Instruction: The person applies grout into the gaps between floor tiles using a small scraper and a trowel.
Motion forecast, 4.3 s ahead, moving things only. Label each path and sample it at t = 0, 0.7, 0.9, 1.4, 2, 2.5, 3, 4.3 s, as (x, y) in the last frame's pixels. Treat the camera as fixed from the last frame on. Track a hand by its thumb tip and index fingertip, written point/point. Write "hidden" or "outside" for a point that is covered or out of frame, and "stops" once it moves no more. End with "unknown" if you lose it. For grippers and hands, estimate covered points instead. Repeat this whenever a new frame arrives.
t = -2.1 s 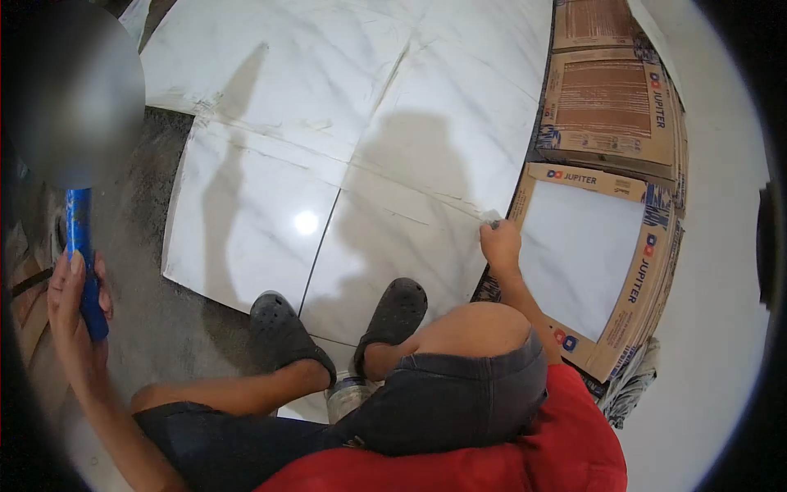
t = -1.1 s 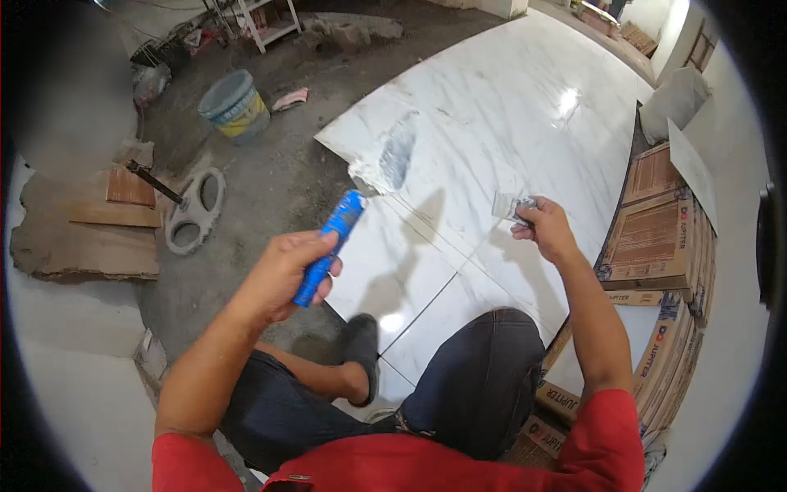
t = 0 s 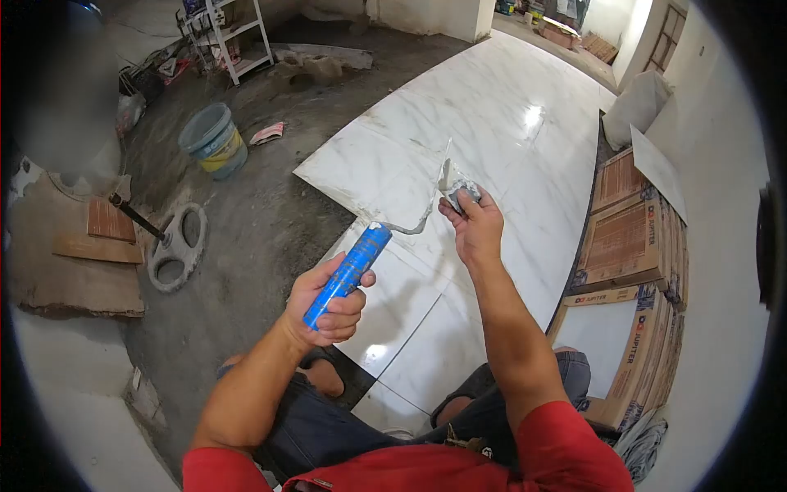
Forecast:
blue-handled trowel: (373, 239) (375, 224) (360, 221) (350, 221) (309, 197) (299, 193) (291, 206) (257, 238)
small grout scraper: (460, 192) (442, 203) (462, 174) (433, 185) (446, 271) (436, 311) (425, 317) (443, 309)
left hand: (341, 256)/(366, 281) (349, 244)/(374, 263) (333, 244)/(353, 262) (324, 242)/(339, 264) (281, 217)/(317, 225) (274, 212)/(304, 218) (271, 214)/(306, 221) (266, 225)/(293, 226)
right hand: (464, 191)/(462, 182) (449, 212)/(449, 196) (467, 184)/(468, 170) (437, 195)/(437, 178) (454, 274)/(450, 264) (445, 314)/(440, 309) (431, 320)/(431, 320) (443, 314)/(450, 314)

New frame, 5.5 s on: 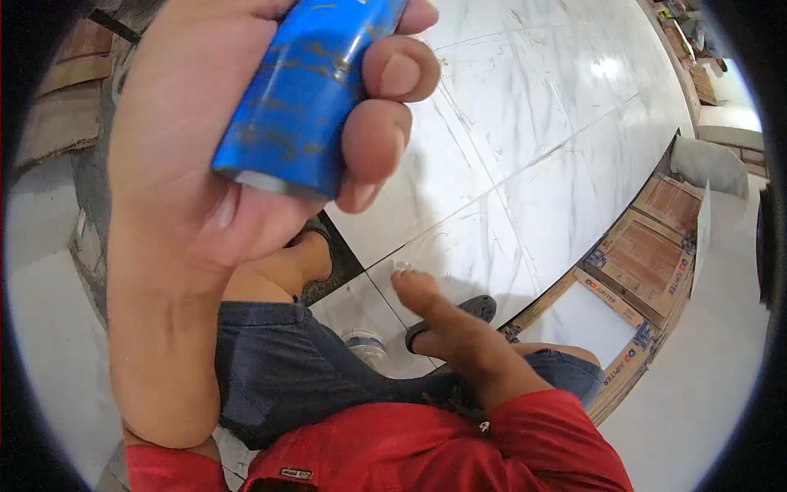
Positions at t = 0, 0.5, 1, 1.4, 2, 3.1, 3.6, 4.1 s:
blue-handled trowel: (330, 37) (344, 41) (359, 32) outside hidden outside outside outside
small grout scraper: (401, 267) (390, 264) (381, 279) (566, 223) (607, 267) (464, 106) (449, 95) (482, 170)
left hand: outside outside/(420, 6) outside/(435, 4) outside/(471, 8) (751, 324)/(703, 249) outside/(299, 6) (328, 0)/(321, 6) (325, 5)/(322, 14)
right hand: (402, 285)/(403, 279) (392, 274)/(395, 269) (387, 289)/(387, 281) (570, 239)/(568, 219) (612, 273)/(614, 266) (476, 120)/(464, 115) (465, 104)/(450, 97) (489, 187)/(480, 181)

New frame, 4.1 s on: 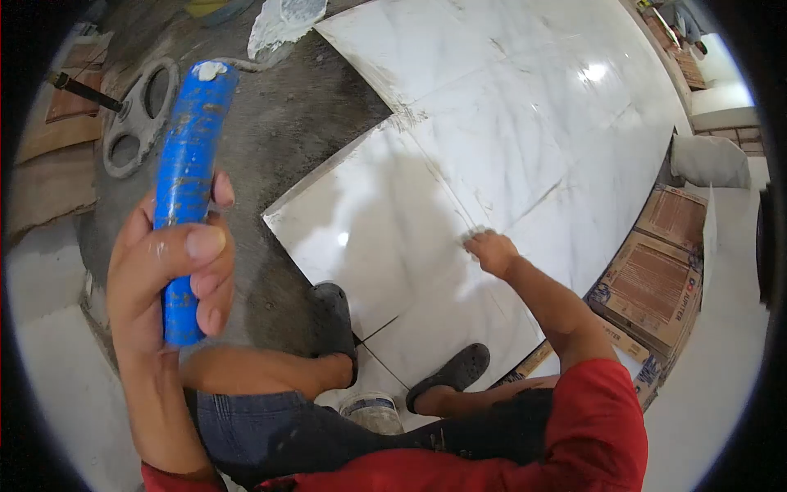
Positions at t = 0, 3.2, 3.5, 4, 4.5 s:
blue-handled trowel: (207, 92) (124, 404) (59, 329) (49, 300) (58, 214)
small grout scraper: (471, 235) (374, 344) (423, 315) (499, 289) (400, 319)
left hand: (204, 227)/(224, 190) (104, 407)/(112, 369) (127, 388)/(131, 351) (107, 364)/(117, 316) (83, 307)/(114, 243)
right hand: (479, 252)/(470, 247) (376, 357)/(379, 350) (436, 328)/(438, 318) (507, 295)/(509, 290) (400, 329)/(404, 324)

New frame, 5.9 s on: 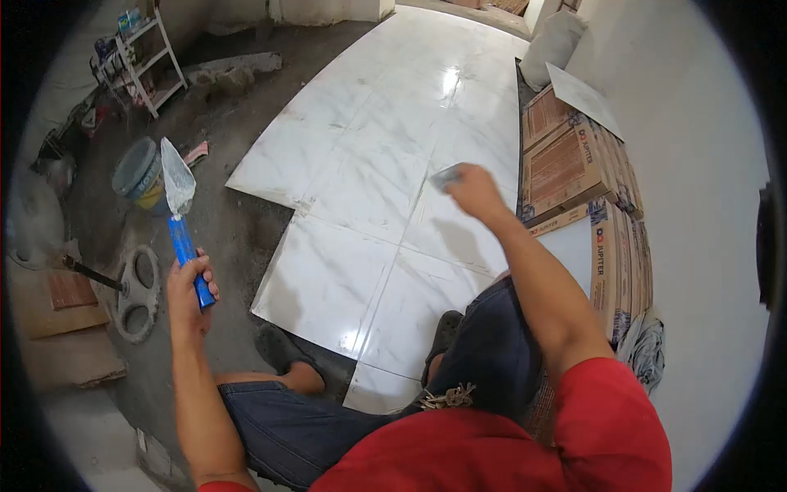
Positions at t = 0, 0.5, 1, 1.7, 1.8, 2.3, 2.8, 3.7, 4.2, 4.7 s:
blue-handled trowel: (178, 228) (208, 215) (193, 215) (180, 227) (181, 227) (183, 228) (177, 234) (183, 192) (310, 78) outside
small grout scraper: (445, 177) (502, 193) (491, 203) (489, 208) (490, 206) (489, 204) (485, 207) (462, 200) (477, 156) (569, 137)
left hand: (201, 256)/(200, 252) (233, 249)/(228, 249) (231, 247)/(220, 249) (219, 259)/(212, 264) (217, 261)/(211, 266) (192, 246)/(210, 264) (190, 249)/(207, 264) (224, 245)/(210, 245) (322, 110)/(310, 112) outside
right hand: (449, 186)/(450, 180) (504, 194)/(503, 196) (497, 202)/(496, 194) (495, 206)/(495, 197) (494, 207)/(493, 196) (496, 205)/(495, 195) (491, 205)/(488, 197) (469, 200)/(466, 188) (482, 155)/(481, 151) (575, 143)/(570, 136)

